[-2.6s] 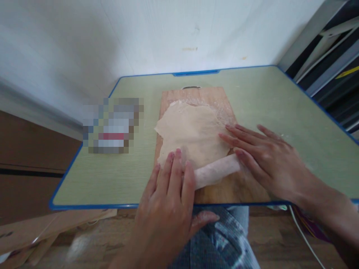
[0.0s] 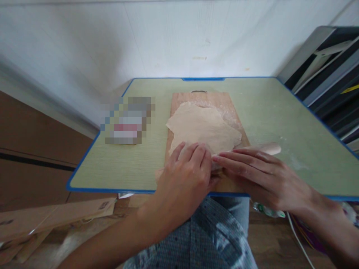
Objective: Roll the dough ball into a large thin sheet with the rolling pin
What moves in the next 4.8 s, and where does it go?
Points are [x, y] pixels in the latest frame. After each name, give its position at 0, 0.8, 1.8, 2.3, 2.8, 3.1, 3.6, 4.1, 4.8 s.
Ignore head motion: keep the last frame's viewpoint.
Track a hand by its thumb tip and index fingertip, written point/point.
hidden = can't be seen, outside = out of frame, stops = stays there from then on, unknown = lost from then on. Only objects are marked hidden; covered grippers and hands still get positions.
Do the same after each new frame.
wooden rolling pin: [218, 162] [218, 158] [217, 154] [219, 157] [217, 153] [214, 144] [211, 134] [208, 133] [205, 125]
pale dough sheet: [203, 132] [204, 130] [203, 130] [204, 130] [203, 127] [203, 127] [203, 125] [202, 124] [198, 119]
left hand: [214, 175]/[210, 156] [215, 166]/[209, 157] [214, 159]/[208, 156] [218, 163]/[215, 154] [213, 152]/[208, 147] [208, 135]/[204, 134] [211, 143]/[208, 126] [206, 131]/[205, 129] [210, 130]/[201, 119]
right hand: [238, 178]/[214, 164] [224, 161]/[221, 152] [222, 159]/[220, 146] [225, 163]/[223, 151] [221, 152]/[210, 136] [216, 137]/[202, 126] [208, 117]/[197, 114] [218, 110]/[208, 107] [202, 114]/[193, 110]

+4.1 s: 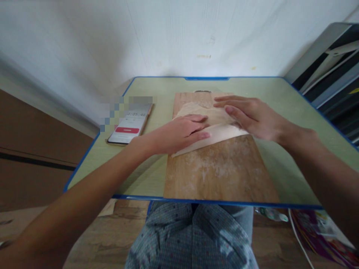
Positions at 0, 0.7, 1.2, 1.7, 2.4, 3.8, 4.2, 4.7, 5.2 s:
wooden rolling pin: [213, 135] [210, 127] [209, 119] [209, 122] [211, 144] [212, 136] [215, 143] [220, 153] [221, 163]
pale dough sheet: [206, 126] [202, 121] [204, 120] [204, 119] [201, 125] [207, 134] [206, 135] [207, 137] [210, 139]
left hand: [211, 134]/[210, 131] [216, 133]/[205, 120] unknown
right hand: [225, 111]/[213, 107] [207, 115]/[197, 111] [201, 107]/[191, 107] [204, 113]/[194, 109] [225, 151]/[209, 127] [234, 128]/[219, 115] [241, 143]/[224, 125] [248, 167]/[236, 139] [257, 188]/[250, 154]

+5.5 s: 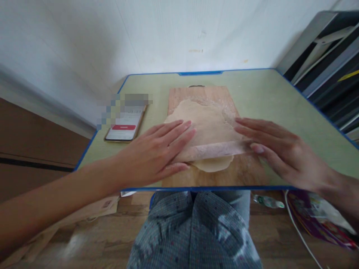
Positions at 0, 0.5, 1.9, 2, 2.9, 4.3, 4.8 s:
wooden rolling pin: [214, 150] [212, 136] [216, 176] [216, 179] [213, 143] [213, 134] [222, 139]
left hand: [191, 172]/[195, 136] [192, 125]/[195, 113] [184, 202]/[193, 162] [185, 211]/[194, 171] [195, 124]/[191, 116] [188, 173]/[205, 146] [215, 184]/[224, 155]

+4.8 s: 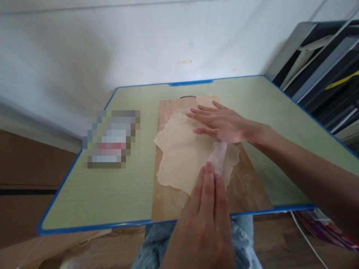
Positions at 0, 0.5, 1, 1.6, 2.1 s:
wooden rolling pin: [218, 157] [236, 168] [249, 171] [214, 173] [231, 171]
pale dough sheet: [194, 152] [193, 156] [195, 155] [188, 158] [193, 155]
left hand: [214, 216]/[221, 177] [280, 225]/[277, 193] [339, 247]/[318, 213] [258, 257]/[254, 249] [300, 244]/[284, 237]
right hand: [192, 131]/[184, 115] [213, 130]/[198, 121] [227, 129]/[209, 118] [162, 142]/[148, 137] [183, 140]/[170, 125]

